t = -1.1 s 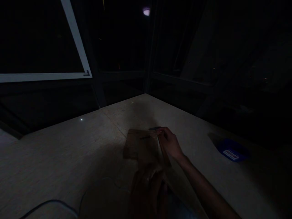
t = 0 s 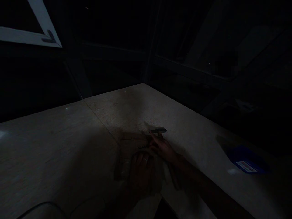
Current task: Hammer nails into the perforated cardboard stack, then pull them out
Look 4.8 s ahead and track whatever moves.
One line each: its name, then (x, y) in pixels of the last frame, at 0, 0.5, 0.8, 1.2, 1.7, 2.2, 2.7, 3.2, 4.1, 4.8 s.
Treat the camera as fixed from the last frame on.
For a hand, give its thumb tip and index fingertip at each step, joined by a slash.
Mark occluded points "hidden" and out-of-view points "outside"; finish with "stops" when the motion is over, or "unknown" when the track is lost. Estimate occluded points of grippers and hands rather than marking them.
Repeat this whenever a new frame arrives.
small dark nail: hidden hidden hidden hidden (151, 145) (151, 132) (149, 131) (146, 130) stops
right hand: (150, 147)/(147, 131) (149, 147)/(149, 145) (150, 147)/(151, 146) (153, 146)/(147, 146) (154, 146)/(147, 146) (154, 133)/(150, 130) unknown

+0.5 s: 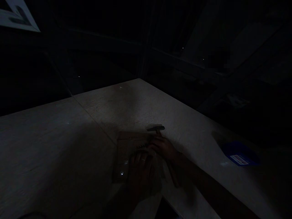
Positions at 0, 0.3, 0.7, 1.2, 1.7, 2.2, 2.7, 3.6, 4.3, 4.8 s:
small dark nail: hidden hidden hidden (150, 144) (149, 130) (147, 129) (144, 129) (144, 129) (144, 129) hidden
small dark nail: hidden hidden hidden hidden hidden hidden hidden hidden (147, 144) (147, 129)
right hand: (148, 146)/(147, 144) (148, 146)/(149, 144) (151, 145)/(145, 145) (152, 145)/(146, 145) (152, 131)/(148, 129) unknown

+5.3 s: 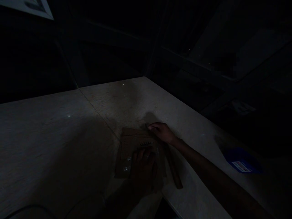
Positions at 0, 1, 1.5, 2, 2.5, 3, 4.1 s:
small dark nail: hidden hidden hidden hidden (146, 143) (148, 127) hidden
right hand: (150, 128)/(147, 129) (150, 145)/(142, 132) (148, 145)/(145, 144) (149, 145)/(143, 142) (151, 144)/(143, 143) (150, 126)/(147, 125) (149, 145)/(138, 137)

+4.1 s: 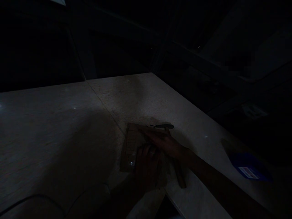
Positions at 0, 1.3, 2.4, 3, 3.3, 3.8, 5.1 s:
brown cardboard stack: (143, 151) (143, 151) (143, 151) (143, 151) (143, 151) (143, 151) (141, 142)
small dark nail: hidden hidden (144, 139) (151, 122) hidden hidden hidden
left hand: (160, 159)/(161, 152) (160, 158)/(161, 152) (159, 159)/(160, 155) (159, 158)/(161, 152) (158, 157)/(161, 153) (156, 156)/(159, 152) (128, 137)/(115, 131)
right hand: (154, 142)/(144, 133) (157, 125)/(154, 124) (146, 144)/(135, 142) (155, 122)/(149, 118) (164, 130)/(160, 127) (193, 179)/(191, 177) (218, 211)/(209, 205)

